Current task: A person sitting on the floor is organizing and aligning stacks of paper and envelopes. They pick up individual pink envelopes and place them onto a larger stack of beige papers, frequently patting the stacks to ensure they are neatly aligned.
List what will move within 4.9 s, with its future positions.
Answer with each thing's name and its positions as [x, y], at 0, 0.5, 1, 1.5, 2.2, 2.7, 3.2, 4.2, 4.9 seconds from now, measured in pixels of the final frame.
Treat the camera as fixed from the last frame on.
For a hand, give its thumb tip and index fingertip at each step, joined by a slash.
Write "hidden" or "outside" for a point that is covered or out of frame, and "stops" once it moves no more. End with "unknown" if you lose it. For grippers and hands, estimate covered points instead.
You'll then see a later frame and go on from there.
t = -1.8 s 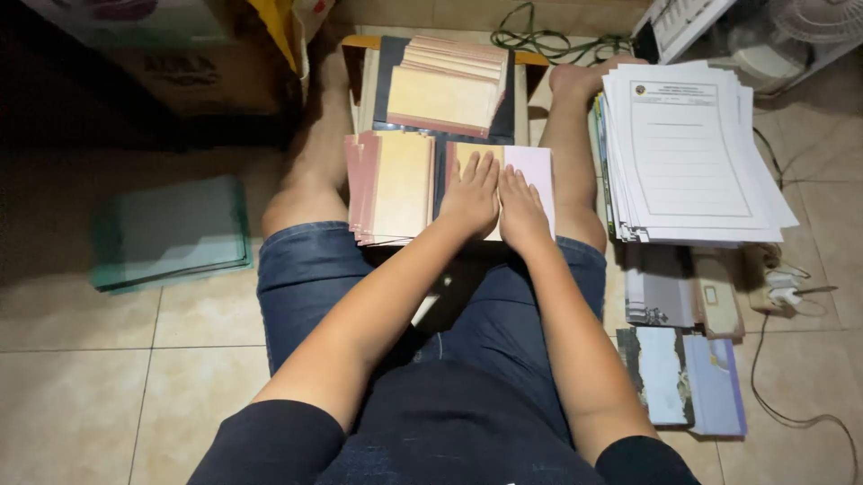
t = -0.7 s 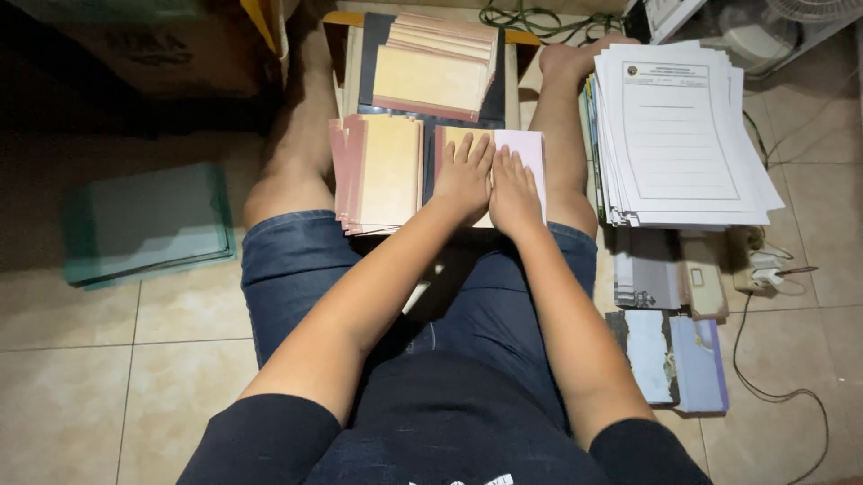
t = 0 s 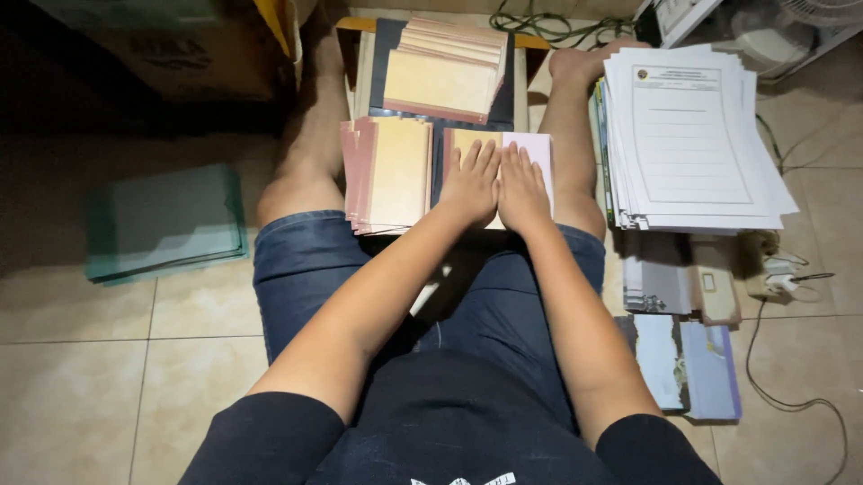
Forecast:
beige and pink folding card: [472, 176] [471, 180] [470, 182] [469, 179] [472, 178] [473, 190] [401, 169] [378, 166] [378, 166]
left hand: [497, 181]/[498, 153] [496, 181]/[498, 155] [498, 172]/[501, 145] [492, 189]/[493, 159] [492, 192]/[495, 161] [487, 255]/[508, 208] [427, 209]/[444, 187] [505, 203]/[507, 172] [510, 188]/[508, 176]
right hand: [501, 181]/[506, 151] [504, 192]/[505, 164] [506, 222]/[504, 193] [507, 187]/[501, 157] [506, 185]/[507, 157] [525, 207]/[519, 183] [511, 207]/[517, 187] [543, 197]/[560, 181] [524, 210]/[529, 185]

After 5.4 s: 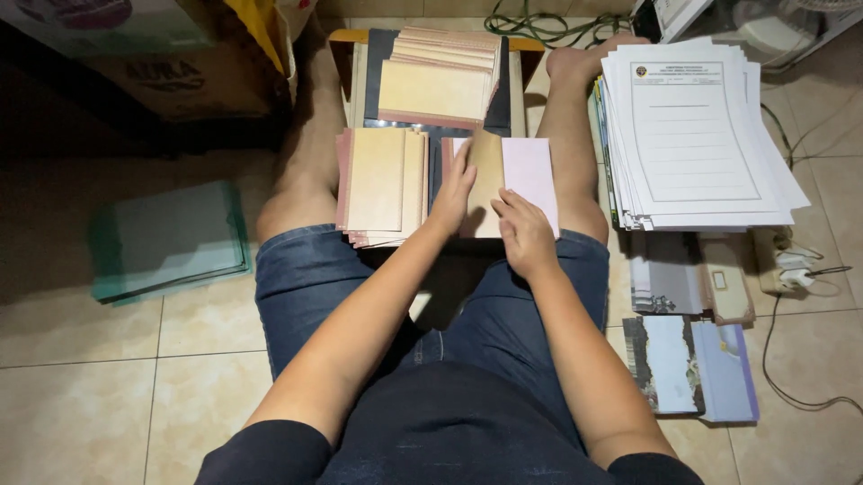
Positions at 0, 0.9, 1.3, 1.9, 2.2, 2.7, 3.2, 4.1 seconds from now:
left hand: [473, 164]/[470, 137] [486, 189]/[483, 160] [485, 193]/[484, 164] [485, 189]/[486, 162] [484, 190]/[482, 158] [481, 186]/[480, 154] [484, 187]/[480, 153] [493, 183]/[496, 152]
right hand: [501, 220]/[492, 201] [508, 212]/[496, 180] [503, 180]/[497, 148] [502, 196]/[497, 165] [505, 212]/[490, 182] [505, 204]/[491, 173] [504, 164]/[497, 133] [507, 223]/[502, 193]

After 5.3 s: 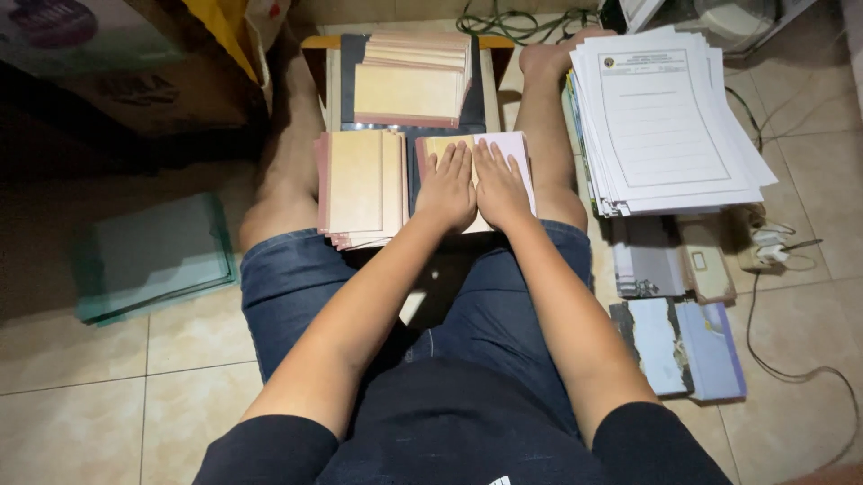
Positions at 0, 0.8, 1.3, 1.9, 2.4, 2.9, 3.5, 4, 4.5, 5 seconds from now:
right hand: [486, 179]/[475, 148] [487, 176]/[478, 148] [490, 210]/[485, 184] [486, 197]/[483, 170] [490, 218]/[485, 189] [488, 220]/[483, 192] [494, 216]/[478, 179] [495, 201]/[481, 169] [485, 176]/[468, 150] [480, 165]/[461, 138]

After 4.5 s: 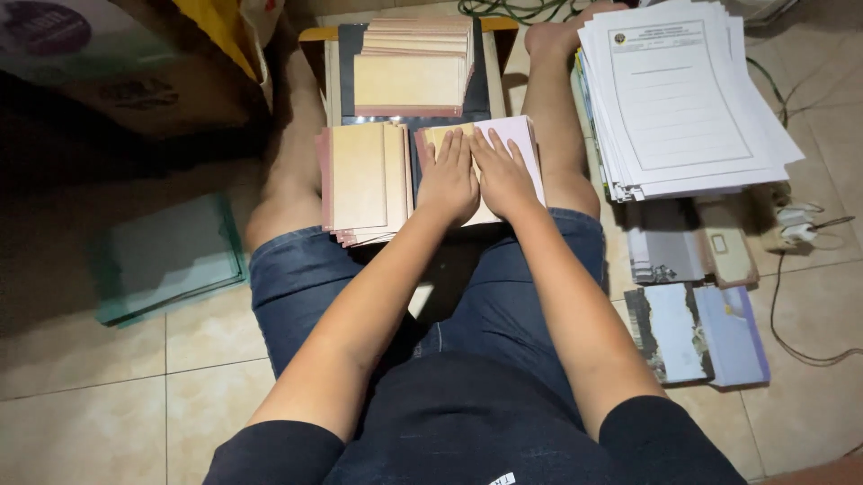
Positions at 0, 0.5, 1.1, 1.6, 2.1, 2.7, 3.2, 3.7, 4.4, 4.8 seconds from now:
beige and pink folding card: [449, 174] [448, 173] [458, 179] [438, 170] [369, 179] [364, 174] stops
stack of unfolded pink sheets: [512, 155] [512, 155] [512, 155] [512, 155] [512, 155] [481, 180] [504, 165] [506, 165] [485, 172] [483, 171]
left hand: [470, 170]/[466, 139] [470, 170]/[466, 131] [481, 208]/[493, 175] [440, 218]/[461, 179] [409, 228]/[402, 201] [485, 195]/[473, 157] [463, 164]/[411, 133] [457, 180]/[452, 158] [453, 170]/[433, 127] [497, 187]/[493, 154]
right hand: [488, 165]/[471, 138] [483, 153]/[463, 127] [505, 197]/[499, 167] [501, 202]/[503, 170] [501, 205]/[503, 174] [539, 169]/[544, 173] [560, 176]/[566, 164] [542, 196]/[552, 169] [534, 191]/[533, 171] [533, 189]/[539, 168]

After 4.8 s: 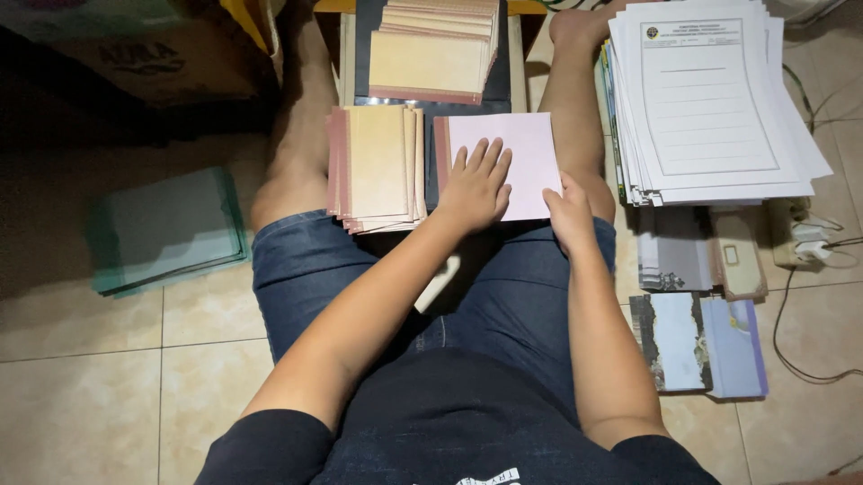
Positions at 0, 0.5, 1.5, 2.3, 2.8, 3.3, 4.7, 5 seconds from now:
beige and pink folding card: [498, 167] [506, 169] [508, 168] [497, 171] [460, 170] [449, 174] stops
stack of unfolded pink sheets: [498, 170] [511, 159] stops
left hand: [508, 187]/[507, 153] [511, 188]/[502, 158] [512, 160]/[502, 153] [512, 166]/[504, 151] [488, 173]/[493, 151] [491, 168]/[499, 134] [493, 163]/[491, 132] [484, 170]/[485, 140]
right hand: [545, 191]/[553, 171] [565, 185]/[541, 172] [536, 197]/[542, 162] [516, 195]/[514, 170] [512, 204]/[497, 183] [511, 217]/[498, 184] [502, 193]/[498, 162] [502, 191]/[496, 160]

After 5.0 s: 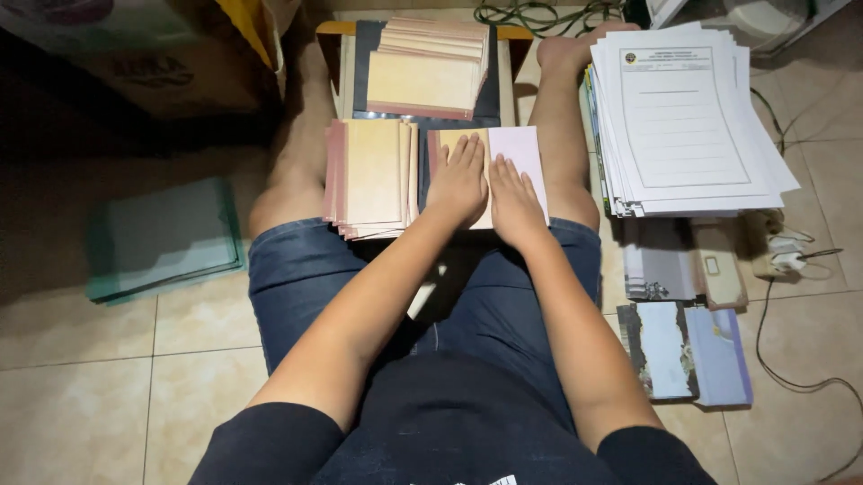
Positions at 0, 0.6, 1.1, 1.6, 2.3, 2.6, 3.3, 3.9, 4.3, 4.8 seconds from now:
right hand: [499, 195]/[493, 164] [501, 176]/[489, 148] [503, 184]/[494, 151] [505, 178]/[487, 146] [502, 173]/[496, 140] [502, 198]/[497, 168] [503, 209]/[500, 179] [502, 200]/[498, 170] [502, 200]/[496, 172] [495, 182]/[489, 150]

